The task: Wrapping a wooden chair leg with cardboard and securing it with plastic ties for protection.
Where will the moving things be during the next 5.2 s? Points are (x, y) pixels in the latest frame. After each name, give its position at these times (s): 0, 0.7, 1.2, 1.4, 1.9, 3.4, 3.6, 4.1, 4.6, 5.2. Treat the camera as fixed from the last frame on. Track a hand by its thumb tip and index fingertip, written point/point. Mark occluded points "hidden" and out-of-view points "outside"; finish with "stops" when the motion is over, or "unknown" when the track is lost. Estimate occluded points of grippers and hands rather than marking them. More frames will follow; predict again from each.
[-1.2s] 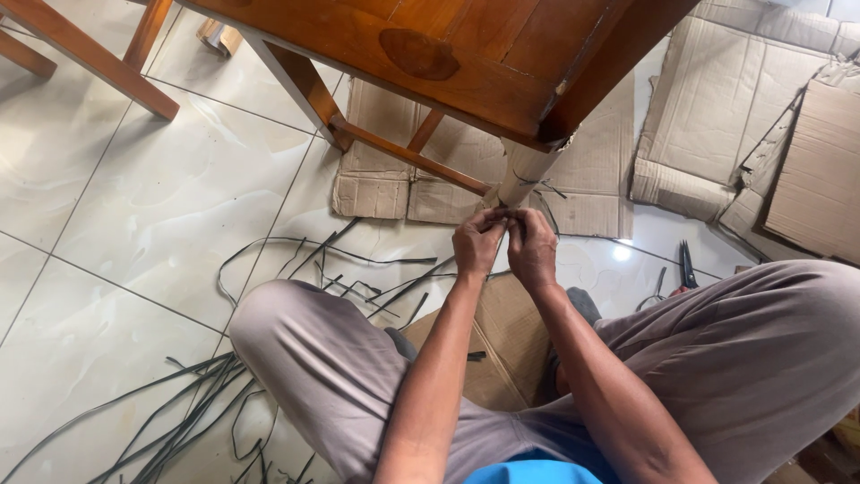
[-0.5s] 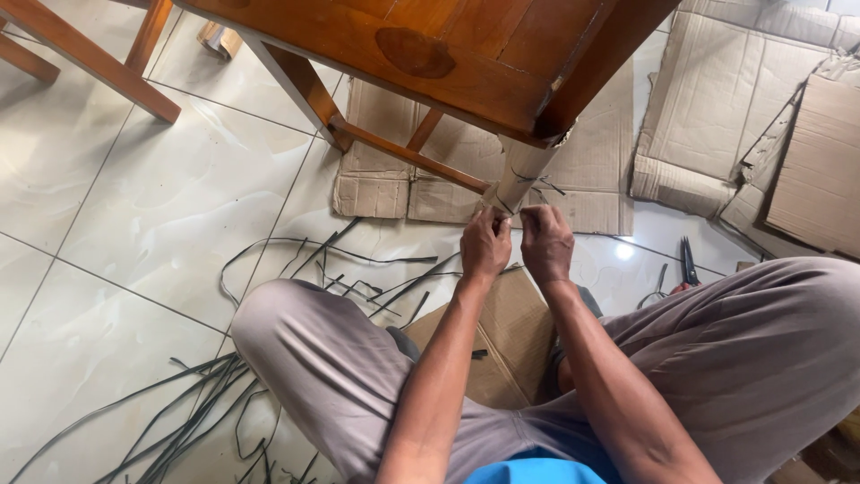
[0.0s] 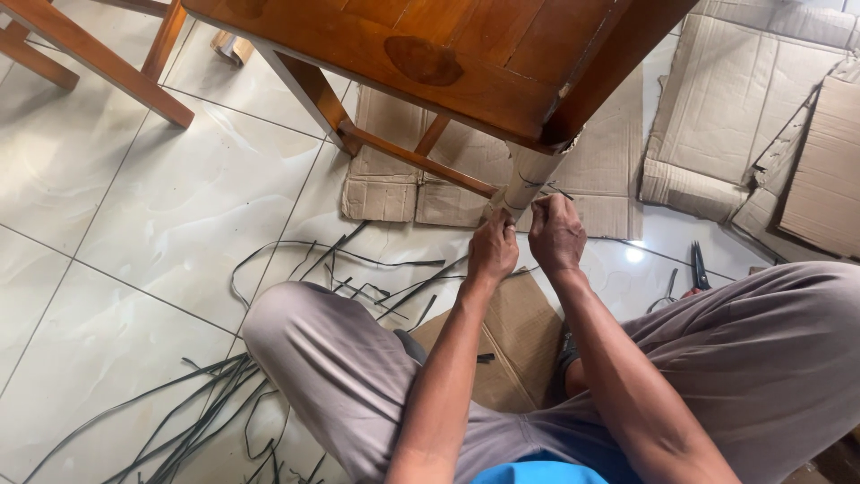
left hand: (511, 226)/(514, 223) (514, 231)/(517, 232) (519, 232)/(520, 230) (520, 222)/(520, 221) (513, 204)/(517, 210) (521, 205)/(519, 210) stops
right hand: (536, 206)/(540, 209) (534, 201)/(536, 199) (526, 214)/(525, 205) (524, 215)/(522, 202) (524, 209)/(526, 206) (529, 206)/(532, 205) (529, 205)/(537, 206) (529, 208)/(529, 203) stops

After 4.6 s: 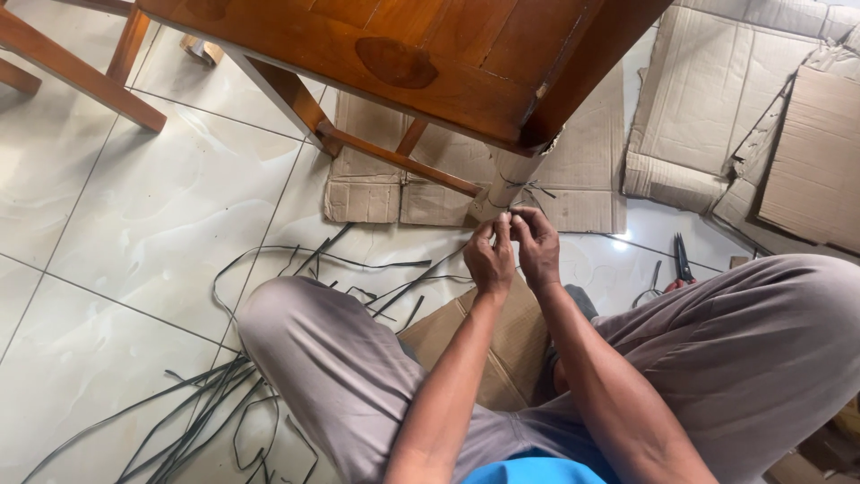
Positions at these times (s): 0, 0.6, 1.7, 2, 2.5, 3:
left hand: (502, 215)/(510, 217) (503, 217)/(506, 216) (491, 214)/(491, 211) (491, 215)/(487, 211) (512, 214)/(511, 217) (510, 210)/(508, 211)
right hand: (516, 215)/(512, 207) (514, 217)/(509, 211) (530, 209)/(538, 207) (533, 210)/(539, 210) (519, 226)/(517, 222) (512, 229)/(506, 230)

